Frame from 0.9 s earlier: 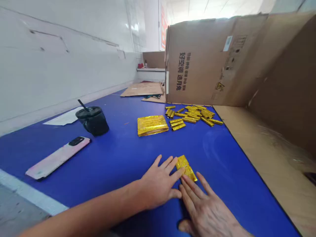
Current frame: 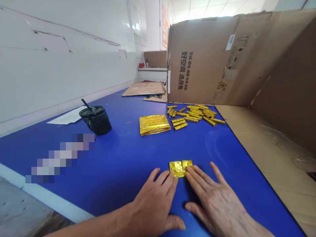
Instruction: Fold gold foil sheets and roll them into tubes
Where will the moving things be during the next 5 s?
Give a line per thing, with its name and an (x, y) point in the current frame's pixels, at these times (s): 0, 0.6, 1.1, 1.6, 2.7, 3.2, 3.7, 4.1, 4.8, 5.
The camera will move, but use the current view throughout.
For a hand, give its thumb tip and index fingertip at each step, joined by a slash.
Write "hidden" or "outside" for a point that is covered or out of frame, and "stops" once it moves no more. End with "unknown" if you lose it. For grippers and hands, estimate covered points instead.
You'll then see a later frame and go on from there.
small folded gold foil sheet: (181, 169) (181, 169) (189, 167) (189, 166) (189, 168) (190, 168) (191, 174) (188, 172) (189, 169) (189, 167)
left hand: (189, 233)/(179, 181) (187, 233)/(179, 179) (185, 191)/(182, 160) (191, 207)/(188, 167) (187, 182)/(187, 163) (187, 171)/(192, 159) (185, 175)/(193, 160) (185, 176)/(194, 162) (187, 185)/(187, 173) (182, 175)/(187, 172)
right hand: (187, 203)/(182, 174) (188, 200)/(188, 178) (183, 220)/(181, 185) (182, 220)/(181, 184) (179, 236)/(174, 187) outside/(168, 183) (198, 182)/(187, 174) (202, 174)/(193, 167) (202, 175)/(194, 173) (199, 175)/(192, 170)

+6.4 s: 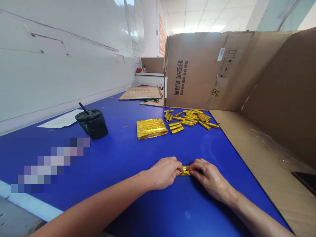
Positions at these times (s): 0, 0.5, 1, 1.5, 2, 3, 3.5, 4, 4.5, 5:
left hand: (179, 171)/(182, 175) (178, 170)/(179, 171) (177, 170)/(176, 165) (180, 173)/(177, 170) (182, 183)/(180, 183) (190, 211)/(184, 179) unknown
right hand: (192, 169)/(190, 175) (195, 171)/(190, 175) (194, 169)/(190, 172) (194, 169)/(191, 169) (194, 169)/(192, 169) (192, 199)/(185, 173) (193, 207)/(186, 174) (195, 200)/(186, 172) (196, 175)/(196, 179) (195, 174)/(196, 179)

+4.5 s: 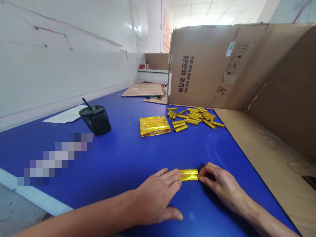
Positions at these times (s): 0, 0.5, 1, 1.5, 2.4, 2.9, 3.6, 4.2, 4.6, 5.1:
left hand: (186, 222)/(185, 184) (188, 225)/(186, 179) (186, 222)/(185, 183) (186, 224)/(185, 183) (182, 231)/(182, 184) (181, 211)/(183, 185) (182, 213)/(182, 185) (181, 211)/(182, 188) (180, 197)/(178, 188) (177, 182)/(177, 184)
right hand: (201, 175)/(201, 179) (200, 174)/(201, 179) (199, 174)/(200, 177) (199, 200)/(189, 177) (202, 204)/(192, 179) (190, 193)/(182, 175) (205, 199)/(194, 179) (201, 188)/(192, 178) (198, 181)/(193, 183) (196, 179)/(194, 183)

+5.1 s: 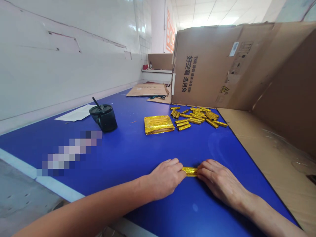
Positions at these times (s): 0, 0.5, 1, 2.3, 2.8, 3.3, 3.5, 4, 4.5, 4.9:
small folded gold foil sheet: (190, 172) (189, 169) (187, 164) (191, 153) (200, 156) (199, 160) (195, 163) (195, 162) (193, 159) (195, 153)
left hand: (181, 176)/(181, 178) (179, 165)/(183, 166) (181, 165)/(179, 162) (195, 145)/(191, 149) (195, 158)/(190, 162) (195, 159)/(194, 164) (193, 161)/(193, 169) (193, 158)/(189, 164) (189, 152)/(193, 153) (202, 155)/(197, 157)
right hand: (199, 173)/(197, 178) (199, 167)/(198, 168) (195, 165)/(199, 169) (192, 161)/(203, 173) (209, 148)/(213, 162) (202, 157)/(206, 167) (196, 163)/(207, 174) (198, 160)/(207, 173) (198, 156)/(199, 171) (198, 157)/(198, 170)

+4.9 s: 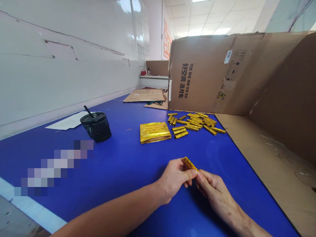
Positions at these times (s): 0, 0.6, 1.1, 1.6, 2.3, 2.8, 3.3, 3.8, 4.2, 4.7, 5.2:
small folded gold foil sheet: (193, 167) (189, 167) (188, 162) (187, 165) (188, 168) (188, 168) (192, 175) (189, 168) (193, 177) (192, 176) (186, 166)
left hand: (200, 170)/(195, 172) (188, 156)/(185, 166) (182, 147)/(181, 154) (196, 165)/(190, 165) (192, 161)/(186, 163) (186, 154)/(186, 164) (191, 167)/(189, 177) (186, 156)/(185, 163) (189, 166)/(193, 165) (194, 171)/(188, 180) (182, 150)/(177, 162)
right hand: (195, 172)/(196, 187) (192, 173)/(200, 190) (202, 162)/(193, 186) (194, 175)/(199, 189) (195, 175)/(197, 190) (196, 175)/(203, 189) (191, 179)/(194, 194) (197, 176)/(202, 187) (194, 175)/(198, 191) (191, 180)/(194, 195) (192, 178)/(202, 194)

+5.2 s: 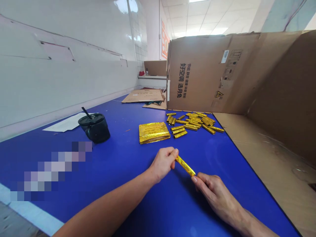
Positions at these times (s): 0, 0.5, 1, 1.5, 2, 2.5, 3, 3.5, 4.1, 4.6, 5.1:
small folded gold foil sheet: (185, 166) (188, 170) (185, 165) (187, 167) (194, 164) (193, 177) (189, 168) (191, 169) stops
left hand: (180, 150)/(176, 162) (183, 154)/(179, 166) (200, 169)/(194, 174) (184, 155)/(185, 163) (187, 157)/(185, 168) (191, 173)/(187, 182) (184, 158)/(180, 167) (183, 162)/(180, 169) (183, 161)/(181, 166) (184, 163)/(181, 170) (185, 166)/(183, 171)
right hand: (191, 177)/(201, 193) (192, 177)/(202, 190) (192, 174)/(195, 187) (193, 173)/(198, 188) (202, 161)/(207, 177) (191, 178)/(193, 191) (195, 171)/(198, 185) (196, 174)/(195, 174) (195, 173)/(202, 186) (195, 175)/(193, 174) (194, 175)/(199, 189)

